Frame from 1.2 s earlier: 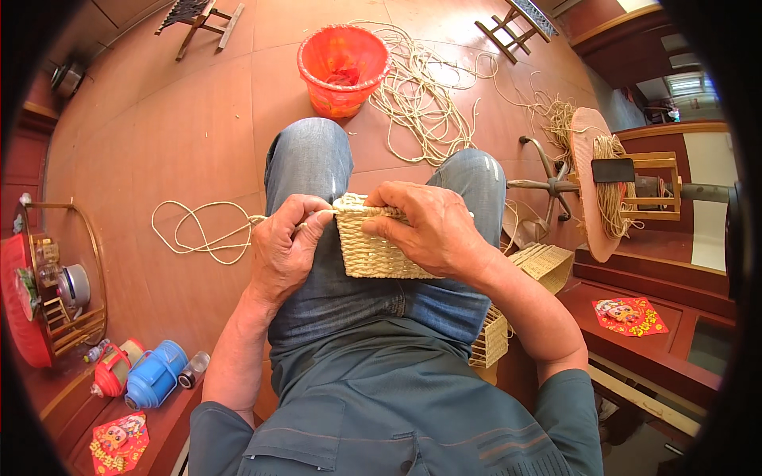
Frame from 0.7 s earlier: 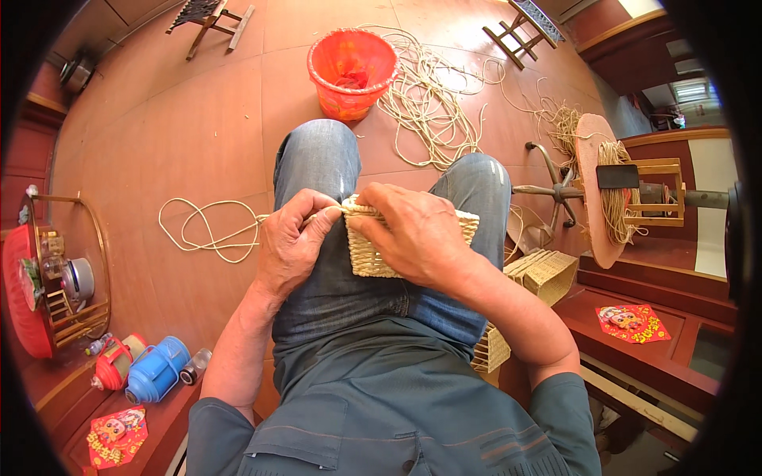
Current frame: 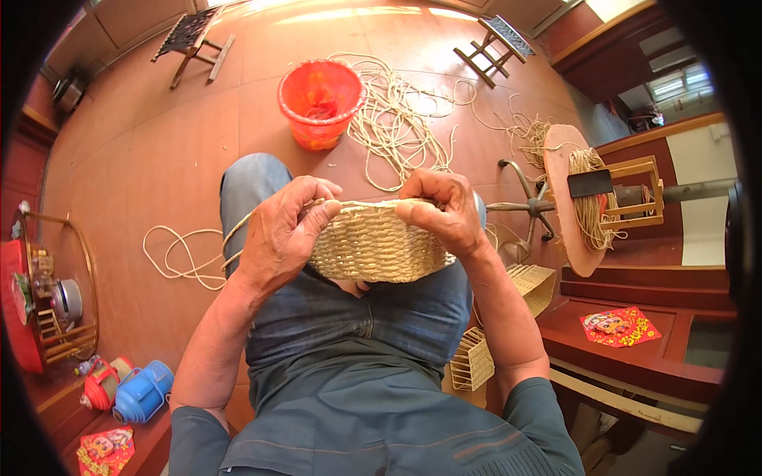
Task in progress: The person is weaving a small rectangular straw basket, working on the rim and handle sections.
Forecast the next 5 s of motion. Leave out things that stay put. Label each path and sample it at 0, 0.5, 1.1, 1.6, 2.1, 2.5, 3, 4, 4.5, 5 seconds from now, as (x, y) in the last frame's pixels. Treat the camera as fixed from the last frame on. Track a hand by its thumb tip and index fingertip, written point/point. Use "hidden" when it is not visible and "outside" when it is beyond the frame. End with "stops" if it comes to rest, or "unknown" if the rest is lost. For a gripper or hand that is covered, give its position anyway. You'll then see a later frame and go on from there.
small rectangular woven straw basket: (374, 242) (371, 239) (366, 247) (349, 251) (363, 246) (363, 246) (366, 243) (362, 243) (372, 257) (369, 256)
long straw weaving cord: (229, 238) (229, 228) (232, 234) (269, 281) (284, 326) (363, 335) (397, 316) (392, 313) (368, 318) (366, 319)
left hand: (335, 205)/(324, 209) (339, 207)/(327, 208) (336, 217)/(326, 215) (376, 314)/(368, 307) (428, 380)/(439, 344) (401, 280)/(414, 255) (381, 255)/(408, 231) (380, 255)/(406, 225) (385, 211)/(406, 207) (389, 206)/(406, 206)
right hand: (398, 209)/(406, 211) (421, 194)/(419, 199) (414, 205)/(408, 203) (426, 236)/(411, 226) (417, 309)/(366, 278) (397, 298)/(367, 296) (456, 250)/(461, 242) (436, 243)/(440, 239) (418, 234)/(429, 231) (415, 228)/(422, 223)

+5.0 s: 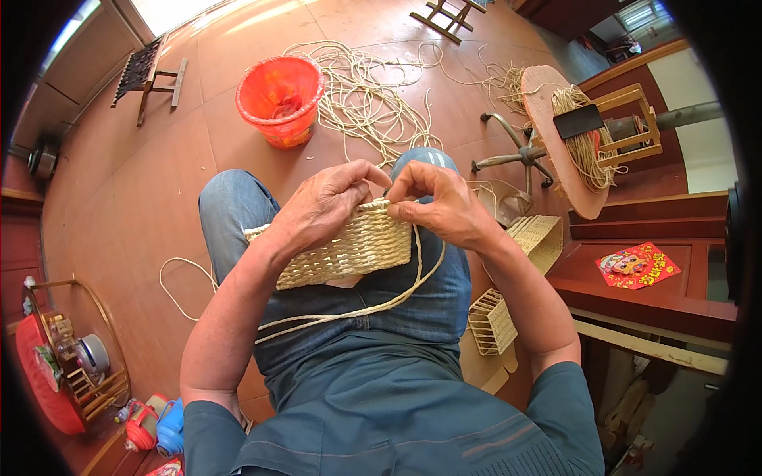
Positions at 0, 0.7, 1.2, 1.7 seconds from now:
small rectangular woven straw basket: (351, 248) (358, 245) (371, 245) (350, 244)
left hand: (361, 191)/(381, 187) (346, 210)/(349, 196) (367, 221)/(364, 208) (332, 229)/(329, 221)
right hand: (394, 208)/(400, 200) (383, 215)/(375, 195) (382, 216)/(377, 193) (365, 224)/(350, 203)

